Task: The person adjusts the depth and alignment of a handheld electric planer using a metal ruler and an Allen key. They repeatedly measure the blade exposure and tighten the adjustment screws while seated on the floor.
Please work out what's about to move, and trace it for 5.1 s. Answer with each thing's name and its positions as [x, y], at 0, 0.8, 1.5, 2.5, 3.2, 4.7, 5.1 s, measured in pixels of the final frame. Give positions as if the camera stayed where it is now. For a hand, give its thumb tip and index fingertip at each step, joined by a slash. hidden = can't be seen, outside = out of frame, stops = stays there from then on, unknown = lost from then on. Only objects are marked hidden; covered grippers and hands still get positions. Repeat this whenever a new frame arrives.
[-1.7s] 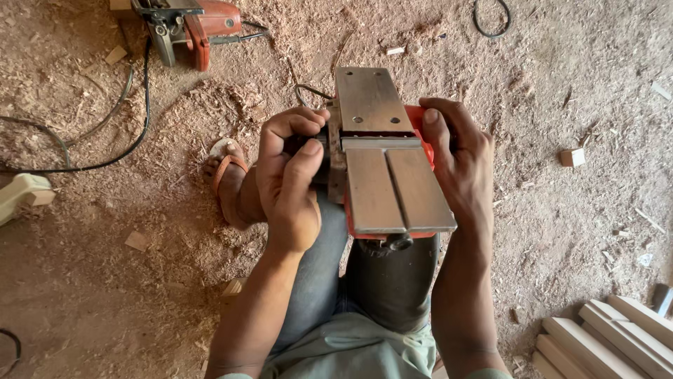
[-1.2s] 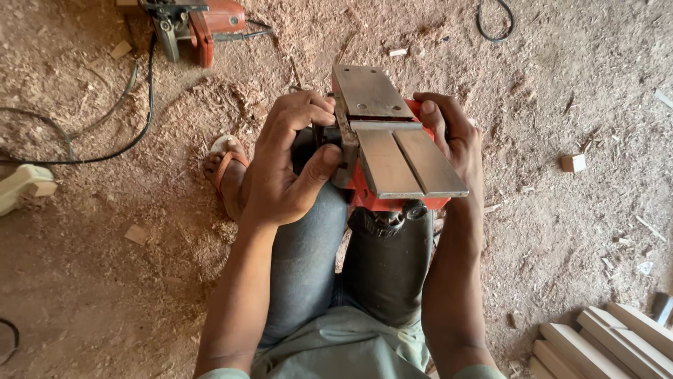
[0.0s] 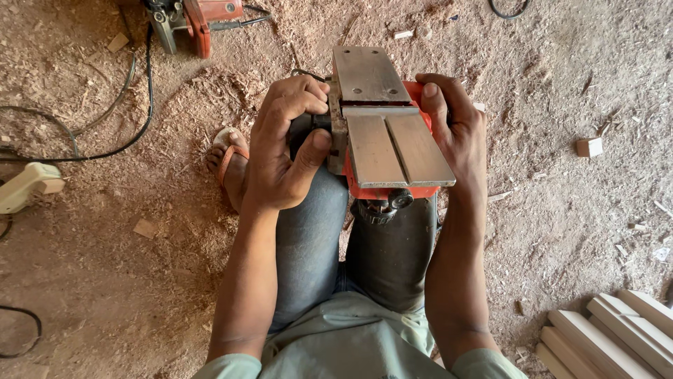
red electric planer: [381, 120] [381, 119] [381, 117] [378, 116] [379, 115] [402, 145] [402, 148]
left hand: [327, 140]/[323, 105] [328, 134]/[329, 110] [331, 127]/[329, 108] [328, 123]/[328, 106] [328, 126]/[329, 106] [359, 186]/[344, 189] [357, 191]/[344, 194]
right hand: [433, 84]/[421, 78] [430, 84]/[421, 77] [430, 83]/[420, 77] [433, 83]/[419, 76] [433, 83]/[419, 75] [483, 166]/[482, 166] [429, 195]/[429, 182]

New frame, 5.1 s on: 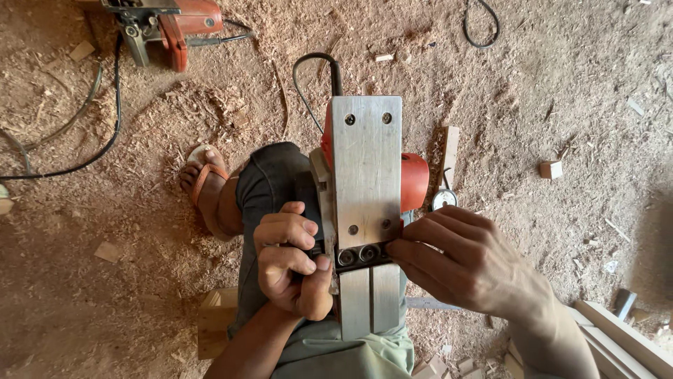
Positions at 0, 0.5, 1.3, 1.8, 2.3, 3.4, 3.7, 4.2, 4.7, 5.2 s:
red electric planer: [368, 213] [366, 213] [359, 214] [360, 212] [376, 214] [353, 213] [350, 208] [352, 202] stops
steel square ruler with orange handle: [429, 303] [429, 303] [429, 303] [429, 303] [439, 307] [393, 183] [400, 171] [404, 165] stops
left hand: [321, 255]/[306, 261] [318, 254]/[305, 264] [317, 250]/[304, 258] [317, 259]/[302, 261] [332, 256]/[324, 255] [332, 241]/[331, 243] [333, 240]/[330, 247] [330, 243]/[324, 257] stops
right hand: [395, 259]/[395, 247] [392, 258]/[395, 246] [345, 266]/[348, 243] [416, 231]/[422, 239] [397, 281]/[412, 279] [533, 336]/[487, 287] [537, 327]/[500, 279] [536, 324]/[498, 278] [533, 319]/[497, 280] [527, 315]/[494, 280]

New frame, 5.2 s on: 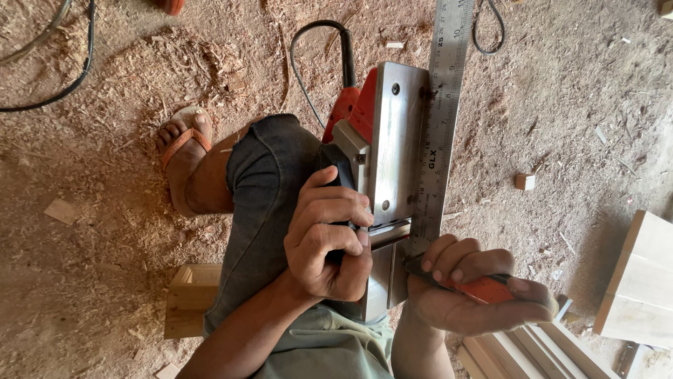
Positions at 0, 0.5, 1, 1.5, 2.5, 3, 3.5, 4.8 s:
red electric planer: [383, 189] [385, 189] [388, 193] [367, 187] [363, 184] [368, 184] [413, 195] [392, 194]
steel square ruler with orange handle: [435, 159] [436, 159] [454, 169] [399, 171] [400, 167] [403, 165] [600, 235] [416, 314]
black three-way socket wrench: [433, 235] [433, 235] [433, 235] [433, 235] [433, 235] [433, 235] [433, 235] [461, 235]
left hand: [356, 227]/[351, 243] [354, 233]/[356, 239] [358, 231]/[356, 233] [356, 226]/[351, 232] [348, 226]/[349, 230] [355, 224]/[355, 230] [371, 231]/[358, 211] [356, 234]/[344, 212]
right hand: [540, 318]/[508, 282] [538, 318]/[510, 282] [560, 374]/[529, 314] [525, 364]/[484, 315] [519, 357]/[483, 314] [519, 352]/[477, 313] [508, 295]/[524, 282] [455, 239]/[449, 235]

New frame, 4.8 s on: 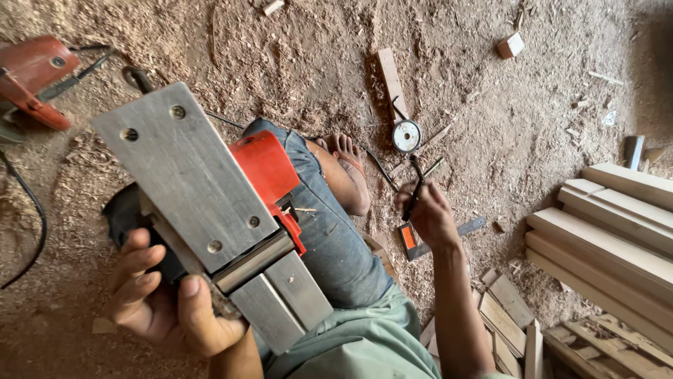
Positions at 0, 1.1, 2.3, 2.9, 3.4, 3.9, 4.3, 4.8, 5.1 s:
red electric planer: [225, 217] [225, 226] [202, 236] [186, 239] [188, 240] [185, 241] [184, 237] [200, 239] [204, 236]
black three-way socket wrench: [420, 182] [397, 160] [328, 263] [324, 222] [311, 268] [275, 281] [272, 229] [336, 231] [315, 245]
left hand: [186, 283]/[152, 273] [193, 273]/[162, 267] [189, 270]/[159, 277] [181, 266]/[161, 285] [187, 268]/[162, 281] [188, 269]/[160, 282] [186, 262]/[167, 279] [194, 263]/[173, 280] [197, 264]/[175, 279]
right hand: [422, 186]/[414, 185] [411, 154]/[403, 154] [337, 287]/[297, 271] [325, 224]/[322, 222] [312, 279]/[297, 275] [281, 316]/[254, 288] [262, 246]/[279, 241] [338, 251]/[326, 236] [314, 277]/[290, 259]

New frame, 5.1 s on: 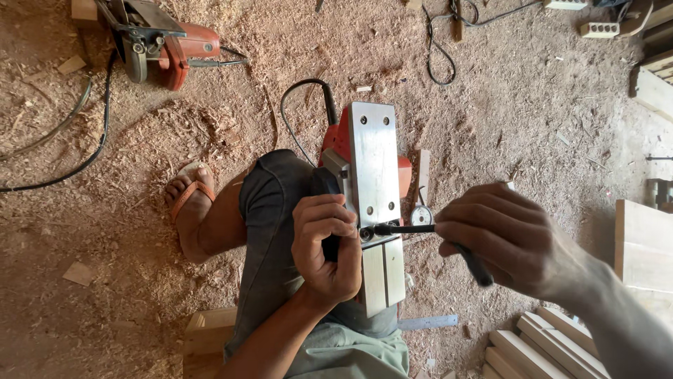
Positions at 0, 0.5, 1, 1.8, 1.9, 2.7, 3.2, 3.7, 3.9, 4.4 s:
red electric planer: [372, 203] [371, 202] [353, 195] [350, 195] [350, 185] [356, 171] [356, 172] [358, 169] stops
black three-way socket wrench: [448, 230] [443, 223] [422, 206] [417, 167] [404, 155] [402, 150] stops
left hand: [347, 224]/[346, 226] [347, 225]/[347, 227] [348, 229]/[351, 233] [311, 188]/[305, 179] [307, 174]/[301, 160] [317, 184]/[310, 160] [319, 182]/[316, 162] [321, 180]/[318, 161] [321, 180]/[318, 162] [316, 178]/[315, 161]
right hand: [440, 253]/[438, 231] [445, 237]/[438, 217] [426, 201]/[415, 208] [405, 158]/[389, 151] [399, 142]/[379, 141] [400, 135]/[378, 143] [401, 137]/[374, 141] stops

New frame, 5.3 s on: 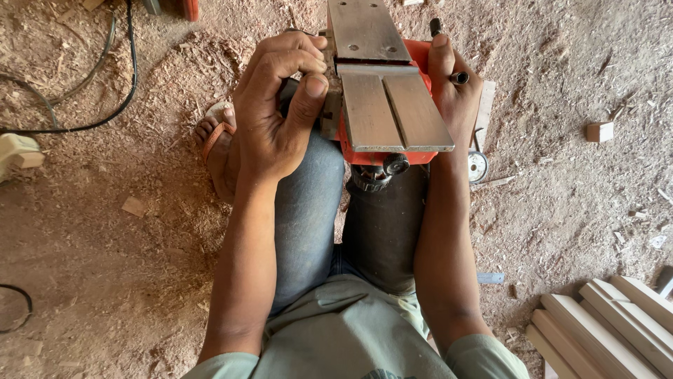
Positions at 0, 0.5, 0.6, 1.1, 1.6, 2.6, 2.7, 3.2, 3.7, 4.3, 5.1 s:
red electric planer: [379, 80] [381, 80] [381, 80] [380, 80] [382, 80] [385, 111] [390, 121] [402, 129] [394, 123] [388, 125] [376, 115]
black three-way socket wrench: [447, 59] [448, 59] [448, 59] [447, 58] [448, 59] [455, 72] [465, 82] [547, 184] [520, 188] [500, 189] [484, 158]
left hand: [322, 89]/[322, 72] [323, 89]/[322, 69] [323, 89]/[322, 68] [323, 90]/[322, 70] [326, 90]/[325, 69] [338, 138]/[330, 131] [349, 156]/[338, 148] [362, 180]/[346, 186] [361, 171]/[347, 183] [360, 172]/[346, 183] [364, 176]/[361, 188]
right hand: [445, 38]/[409, 46] [446, 39]/[410, 47] [446, 40]/[410, 46] [446, 39]/[410, 48] [447, 39]/[410, 47] [458, 54]/[428, 50] [466, 75]/[444, 62] [504, 179]/[502, 168] [480, 192]/[452, 159] [464, 191]/[450, 179] [484, 117]/[476, 170]

